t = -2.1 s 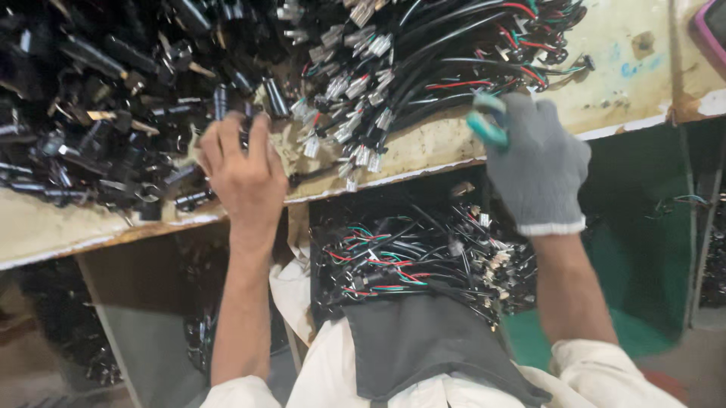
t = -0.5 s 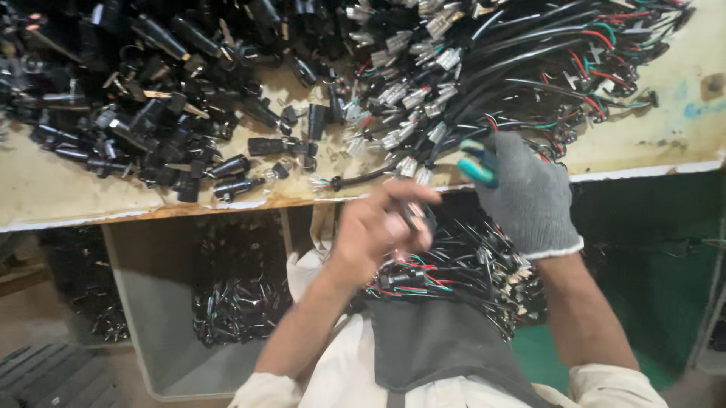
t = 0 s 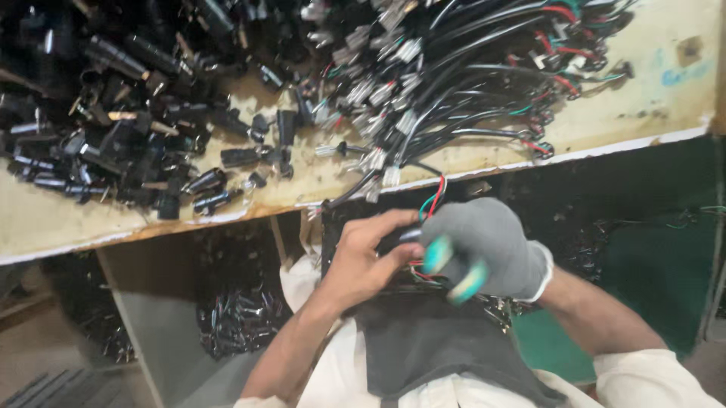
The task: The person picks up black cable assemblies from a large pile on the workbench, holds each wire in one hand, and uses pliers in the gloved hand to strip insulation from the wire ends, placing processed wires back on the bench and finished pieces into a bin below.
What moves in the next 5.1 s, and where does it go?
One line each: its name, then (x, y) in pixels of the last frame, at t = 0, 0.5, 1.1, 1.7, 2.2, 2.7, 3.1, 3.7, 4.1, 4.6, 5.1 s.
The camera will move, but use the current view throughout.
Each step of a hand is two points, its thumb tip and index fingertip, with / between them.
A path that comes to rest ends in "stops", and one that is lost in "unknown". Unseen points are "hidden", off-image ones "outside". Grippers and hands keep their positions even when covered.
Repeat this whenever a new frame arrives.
teal-handled pliers: (454, 267) (553, 196) (515, 196) (367, 153) (343, 159) (482, 112) (460, 163) (450, 159) (517, 126) (459, 219) (450, 232)
black ignition lock barrel: (397, 239) (400, 245) (394, 284) (483, 323) (386, 286) (379, 290) (370, 301) hidden hidden hidden hidden
black cable with colored wires: (429, 172) (428, 174) (411, 195) (479, 284) (491, 257) (448, 288) hidden hidden hidden hidden hidden
black ignition lock barrel: (286, 126) (286, 126) (286, 126) (286, 126) (286, 126) (286, 126) (286, 126) (284, 186) (384, 229) (391, 231) (382, 253)
black cable with colored wires: hidden hidden hidden hidden hidden hidden (418, 172) (410, 154) (422, 148) (337, 262) (336, 232)
black cable with colored wires: (354, 189) (354, 189) (354, 189) (345, 173) (294, 132) (344, 120) (324, 137) stops
left hand: (423, 250)/(420, 217) (424, 259)/(418, 226) (437, 316)/(460, 241) (470, 332)/(532, 334) (380, 302)/(416, 274) (376, 317)/(393, 292) (276, 160)/(260, 134) (319, 201)/(272, 175) (392, 238)/(401, 210) (402, 240)/(406, 217) (395, 247)/(402, 221)
right hand: (436, 234)/(442, 234) (487, 199)/(486, 203) (449, 179)/(452, 173) (370, 157)/(354, 115) (363, 149)/(327, 108) (487, 114)/(489, 97) (447, 152)/(452, 128) (457, 170)/(462, 138) (464, 156)/(465, 130) (432, 239)/(420, 195) (411, 249)/(407, 234)

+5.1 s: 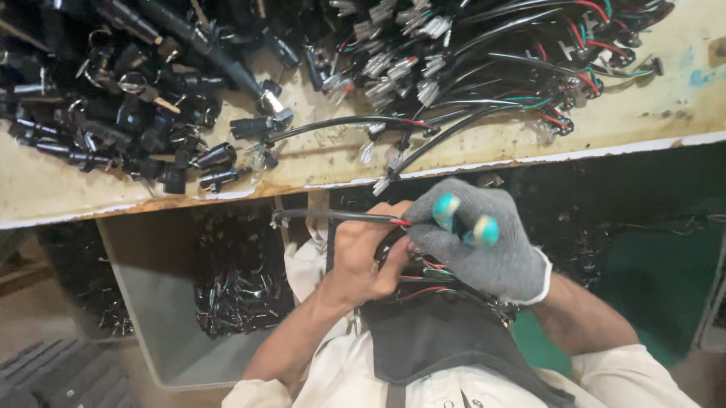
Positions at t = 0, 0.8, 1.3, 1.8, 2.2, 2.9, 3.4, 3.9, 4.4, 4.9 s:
teal-handled pliers: (464, 222) (441, 150) (442, 162) (476, 134) (460, 233) (543, 156) (473, 176) (540, 124) (425, 279) (628, 264)
black ignition lock barrel: (391, 240) (374, 234) (369, 272) hidden hidden hidden hidden hidden hidden hidden
black cable with colored wires: (346, 215) (463, 259) hidden hidden hidden hidden hidden hidden hidden hidden
black ignition lock barrel: (250, 128) (250, 128) (249, 122) (345, 181) (396, 228) (399, 245) (386, 258) hidden hidden hidden
black cable with colored wires: (340, 120) (340, 120) (345, 139) (393, 132) (338, 170) (417, 232) (458, 284) hidden hidden hidden
black ignition lock barrel: hidden hidden hidden (233, 165) (233, 165) (233, 165) (233, 152) (352, 212) (394, 241) (412, 265)
black cable with colored wires: hidden hidden hidden (457, 135) (457, 135) (457, 135) (403, 138) (429, 125) (349, 196) (375, 189)
left hand: (405, 235)/(414, 208) (388, 273)/(401, 233) (256, 135)/(234, 105) (356, 202)/(352, 166) (417, 237)/(416, 200) (399, 259)/(419, 219) (249, 165)/(223, 151) (388, 231)/(370, 197) (410, 249)/(420, 216) (430, 281)/(425, 242)
right hand: (422, 237)/(420, 222) (449, 152)/(434, 125) (445, 155)/(441, 128) (466, 145)/(468, 114) (429, 226)/(430, 213) (498, 153)/(501, 141) (494, 163)/(494, 143) (480, 159)/(482, 134) (422, 266)/(415, 237) (526, 244)/(520, 249)

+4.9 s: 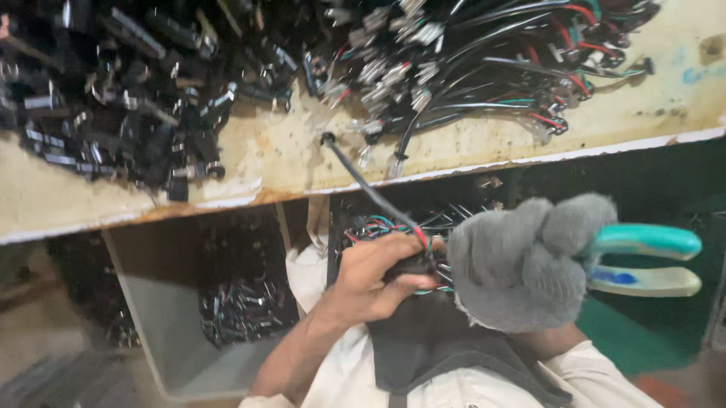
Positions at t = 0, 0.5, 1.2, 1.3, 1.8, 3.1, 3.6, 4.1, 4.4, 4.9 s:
teal-handled pliers: (624, 260) (540, 130) (545, 145) (602, 141) (582, 241) (476, 173) (541, 106) (496, 236) (486, 232) (593, 243)
black ignition lock barrel: hidden hidden (403, 210) (406, 222) (416, 234) hidden hidden hidden hidden hidden
black cable with colored wires: hidden (463, 104) (462, 112) (467, 116) (447, 153) hidden hidden hidden hidden hidden
black ignition lock barrel: hidden hidden hidden hidden hidden (310, 66) (330, 173) (412, 235) (413, 236) (398, 259)
black cable with colored wires: hidden hidden hidden hidden hidden (447, 103) (446, 100) (412, 159) (408, 156) (403, 169)
left hand: (429, 282)/(423, 243) (342, 202)/(348, 158) (407, 230)/(415, 192) (414, 231)/(427, 198) (435, 250)/(432, 218) (308, 105)/(321, 70) (349, 183)/(342, 153) (434, 243)/(430, 212) (430, 244)/(429, 218) (417, 271)/(414, 242)
right hand: (522, 243)/(517, 248) (548, 132)/(558, 119) (522, 145)/(540, 118) (518, 166)/(534, 137) (506, 228)/(508, 221) (469, 167)/(485, 144) (494, 135)/(502, 116) (441, 247)/(442, 239) (447, 234)/(449, 233) (521, 231)/(519, 239)

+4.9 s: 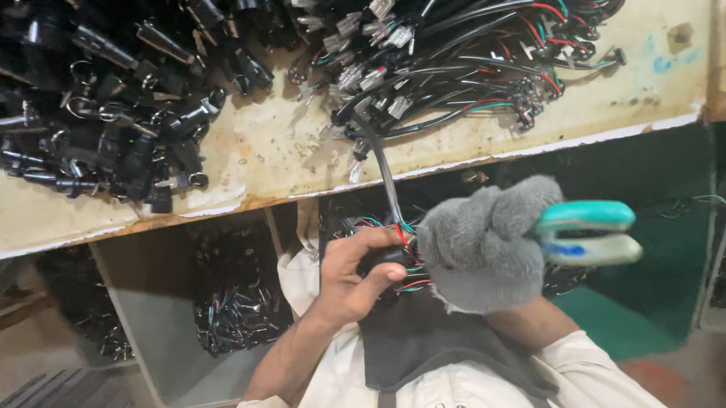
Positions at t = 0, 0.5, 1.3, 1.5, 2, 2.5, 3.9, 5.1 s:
teal-handled pliers: (569, 233) (459, 107) (497, 140) (532, 124) (469, 213) (535, 174) (466, 125) (467, 228)
black cable with colored wires: (383, 170) (479, 304) hidden hidden hidden hidden hidden hidden
black ignition lock barrel: hidden hidden (234, 97) (305, 157) (394, 224) (394, 238) hidden hidden
black cable with colored wires: hidden hidden (481, 83) (486, 83) (451, 121) (431, 137) hidden hidden
black cable with colored wires: hidden hidden hidden hidden hidden hidden (408, 127) (359, 209)
left hand: (403, 270)/(399, 242) (390, 276)/(422, 238) (260, 99)/(247, 71) (298, 166)/(313, 132) (405, 223)/(413, 206) (389, 238)/(400, 225) (276, 107)/(282, 67) (410, 239)/(410, 209)
right hand: (500, 225)/(499, 233) (438, 108)/(444, 85) (500, 152)/(519, 131) (514, 128)/(531, 104) (429, 222)/(429, 213) (480, 197)/(481, 197) (459, 138)/(466, 98) (425, 234)/(424, 218)

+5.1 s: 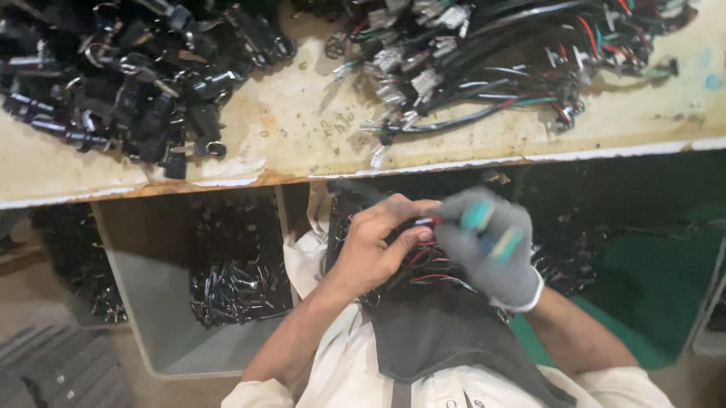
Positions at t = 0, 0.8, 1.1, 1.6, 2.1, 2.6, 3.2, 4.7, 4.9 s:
teal-handled pliers: (490, 231) (598, 216) (601, 228) (537, 119) (578, 145) (539, 142) (535, 162) (511, 168) (508, 190)
black ignition lock barrel: (406, 227) (416, 232) (420, 251) (381, 271) hidden hidden hidden hidden hidden
black cable with colored wires: (380, 198) (389, 186) (401, 200) (467, 269) hidden hidden hidden hidden hidden
black ignition lock barrel: hidden hidden hidden hidden (236, 32) (265, 58) (366, 153) (474, 160) (494, 148)
black cable with colored wires: hidden hidden hidden hidden hidden (458, 117) (455, 121) (430, 122) (415, 124)
left hand: (429, 235)/(433, 205) (438, 248)/(433, 217) (442, 262)/(432, 226) (388, 296)/(408, 256) (267, 65)/(259, 19) (289, 65)/(258, 22) (364, 152)/(379, 126) (498, 155)/(510, 127) (512, 141)/(506, 130)
right hand: (445, 232)/(446, 215) (518, 219)/(526, 194) (517, 218)/(519, 200) (568, 115)/(562, 90) (569, 126)/(579, 102) (533, 134)/(565, 92) (552, 141)/(566, 127) (508, 161)/(531, 139) (507, 168)/(527, 145)

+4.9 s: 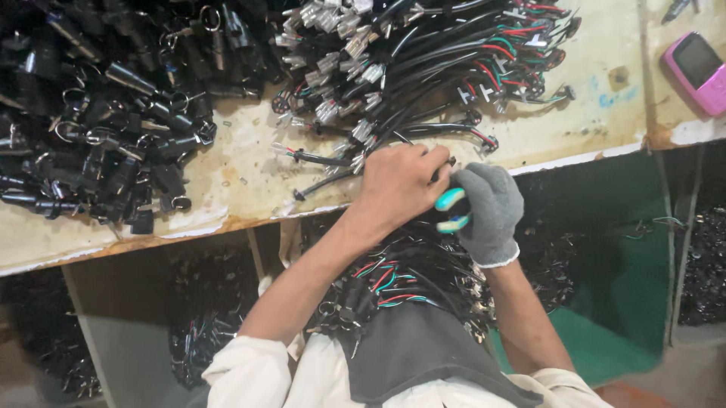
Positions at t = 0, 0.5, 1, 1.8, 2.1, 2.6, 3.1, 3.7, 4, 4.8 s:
teal-handled pliers: (454, 211) (443, 187) (422, 292) (444, 183) (442, 178) (462, 179) (507, 178) (453, 257) (602, 233) (431, 163)
black ignition lock barrel: (434, 176) (396, 200) (378, 248) (363, 270) hidden hidden hidden hidden hidden hidden
black cable with colored wires: (363, 162) (362, 176) (362, 175) (393, 225) hidden hidden hidden hidden hidden hidden
black ignition lock barrel: hidden hidden hidden hidden hidden (240, 107) (373, 242) (379, 243) (376, 258) (359, 278)
black cable with colored wires: hidden hidden (382, 171) (382, 171) (386, 168) (404, 174) (418, 179) (400, 168) (394, 180) (472, 319)
left hand: (448, 167)/(442, 159) (417, 222)/(414, 162) (393, 252)/(403, 231) (372, 295)/(406, 248) (290, 200)/(293, 186) (251, 123)/(225, 107) (384, 260)/(393, 231) (397, 250)/(394, 224) (392, 264)/(394, 244) (400, 314)/(407, 257)
right hand: (450, 192)/(460, 170) (457, 191)/(454, 164) (422, 249)/(419, 240) (427, 187)/(433, 157) (442, 177)/(430, 141) (468, 178)/(484, 160) (460, 199)/(467, 185) (410, 229)/(414, 229) (499, 240)/(497, 241) (415, 177)/(416, 164)

